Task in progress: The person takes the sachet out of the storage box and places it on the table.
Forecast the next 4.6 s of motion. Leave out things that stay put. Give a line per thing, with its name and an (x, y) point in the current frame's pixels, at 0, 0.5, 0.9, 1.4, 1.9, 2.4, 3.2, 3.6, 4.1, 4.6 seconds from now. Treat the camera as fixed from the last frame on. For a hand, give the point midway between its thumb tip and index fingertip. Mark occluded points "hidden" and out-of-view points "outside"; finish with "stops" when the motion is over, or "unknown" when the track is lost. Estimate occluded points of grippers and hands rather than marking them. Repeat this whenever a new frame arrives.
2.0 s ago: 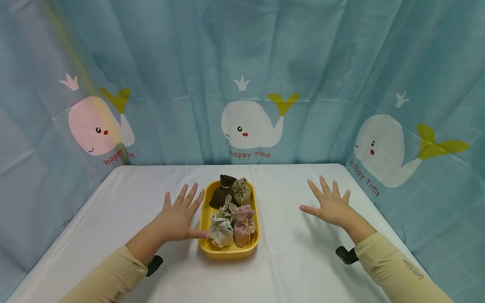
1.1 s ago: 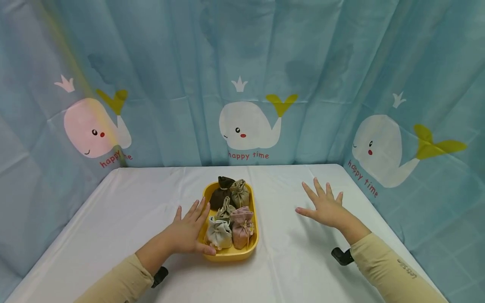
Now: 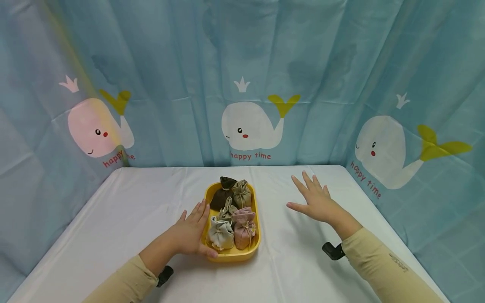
pink fabric sachet: (244, 229) (244, 229) (244, 229) (244, 229) (244, 229) (243, 230) (244, 231) (244, 227) (245, 222) (247, 217)
right hand: (286, 191) (266, 190) (250, 196) (242, 206) (240, 217) (243, 222) (243, 219) (243, 214) (245, 209) (248, 203)

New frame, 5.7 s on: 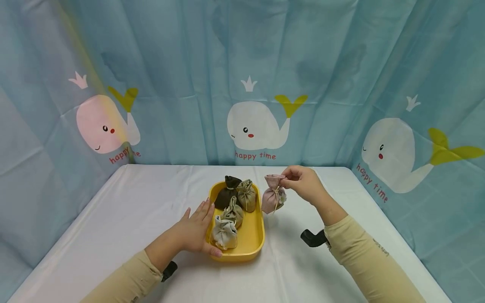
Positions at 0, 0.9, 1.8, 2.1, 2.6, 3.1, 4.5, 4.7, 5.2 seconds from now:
pink fabric sachet: (274, 194) (283, 196) (284, 198) (280, 193) stops
right hand: (275, 181) (285, 185) (282, 183) (283, 181) (277, 175) (262, 175) (228, 194) (226, 199) (226, 205)

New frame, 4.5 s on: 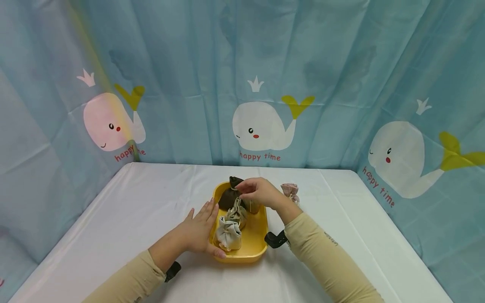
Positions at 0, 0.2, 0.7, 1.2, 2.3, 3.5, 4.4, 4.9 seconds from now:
khaki fabric sachet: (238, 214) (238, 214) (238, 214) (238, 215) (239, 209) (257, 199) (281, 202) (284, 207)
right hand: (232, 195) (231, 200) (231, 206) (233, 206) (237, 197) (260, 185) (284, 190) (289, 196)

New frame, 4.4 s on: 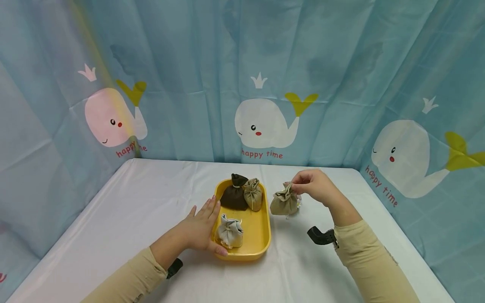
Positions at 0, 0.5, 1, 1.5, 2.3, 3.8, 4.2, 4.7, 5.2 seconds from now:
khaki fabric sachet: (284, 200) (287, 205) (290, 211) (290, 214) (294, 216) stops
right hand: (287, 188) (291, 194) (294, 200) (294, 202) (294, 197) (272, 191) (257, 197) (241, 208) (232, 217)

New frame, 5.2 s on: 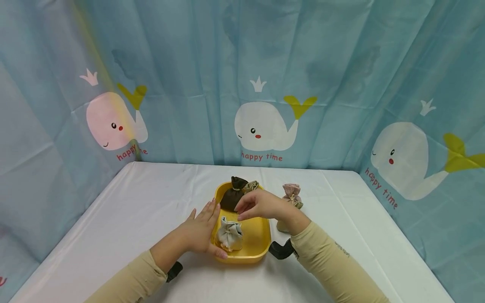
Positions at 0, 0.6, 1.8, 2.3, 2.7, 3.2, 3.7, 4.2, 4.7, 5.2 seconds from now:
white fabric sachet: (230, 234) (230, 234) (231, 235) (231, 233) (231, 233) (230, 230) (234, 223) (245, 207) (268, 191) (288, 188)
right hand: (231, 219) (227, 229) (229, 232) (232, 226) (233, 230) (232, 224) (234, 216) (245, 198) (273, 182) (294, 177)

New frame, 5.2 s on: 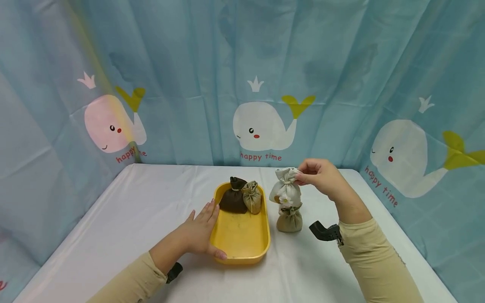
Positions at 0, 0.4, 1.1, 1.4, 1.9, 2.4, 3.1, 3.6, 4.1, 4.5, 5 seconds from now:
white fabric sachet: (286, 188) (302, 189) (313, 192) (315, 194) (313, 200) stops
right hand: (292, 177) (309, 178) (322, 181) (323, 184) (321, 193) (321, 198) (325, 192) (323, 186) (306, 178) (285, 172) (262, 172)

